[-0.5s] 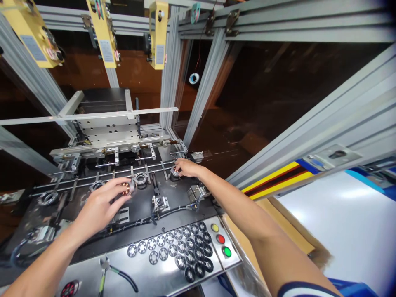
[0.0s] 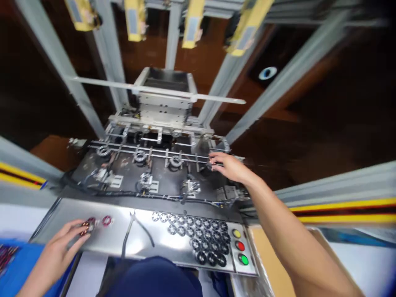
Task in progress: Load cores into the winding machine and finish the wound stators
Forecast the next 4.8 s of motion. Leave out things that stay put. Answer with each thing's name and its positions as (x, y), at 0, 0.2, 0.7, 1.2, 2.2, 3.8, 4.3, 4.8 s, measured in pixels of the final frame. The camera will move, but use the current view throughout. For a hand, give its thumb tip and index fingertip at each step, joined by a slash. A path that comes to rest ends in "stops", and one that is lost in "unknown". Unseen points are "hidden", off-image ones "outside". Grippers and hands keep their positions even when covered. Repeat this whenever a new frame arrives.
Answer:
copper-wound stator: (86, 229) (76, 248) (89, 232) stops
copper-wound stator: (212, 163) (143, 214) (102, 234) stops
black stator core: hidden hidden hidden (151, 230) (84, 257) (102, 151) stops
left hand: (82, 244)/(86, 238) (80, 250)/(81, 246) (84, 251)/(82, 244) (101, 259)/(100, 249) (84, 261)/(93, 236) (94, 226)/(89, 217) (96, 227)/(90, 217) (95, 227)/(87, 218)
right hand: (205, 165)/(204, 166) (151, 218)/(146, 218) (139, 232)/(136, 226) (153, 232)/(152, 230) (92, 269)/(84, 256) (98, 155)/(98, 152) (101, 157)/(103, 154) (109, 157)/(104, 156)

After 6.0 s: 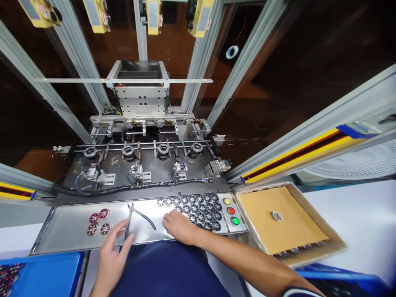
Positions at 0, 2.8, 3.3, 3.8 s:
right hand: (165, 228)/(165, 228) (125, 155)/(126, 153) (131, 138)/(129, 136) (188, 212)/(184, 206)

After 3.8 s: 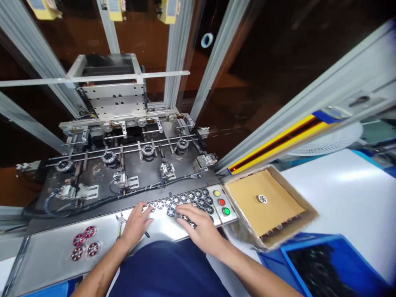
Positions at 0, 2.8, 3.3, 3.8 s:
right hand: (180, 219)/(174, 213) (146, 151)/(147, 150) (173, 194)/(170, 189) (185, 231)/(181, 233)

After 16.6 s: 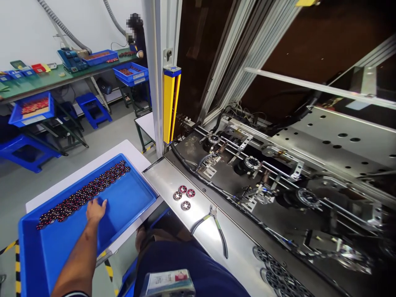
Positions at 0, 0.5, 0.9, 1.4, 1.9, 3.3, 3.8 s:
left hand: (104, 200)/(98, 197) (96, 202)/(91, 200) (133, 175)/(133, 162) (158, 181)/(163, 181) (171, 168)/(168, 166) (175, 170)/(170, 173) (181, 162)/(178, 163)

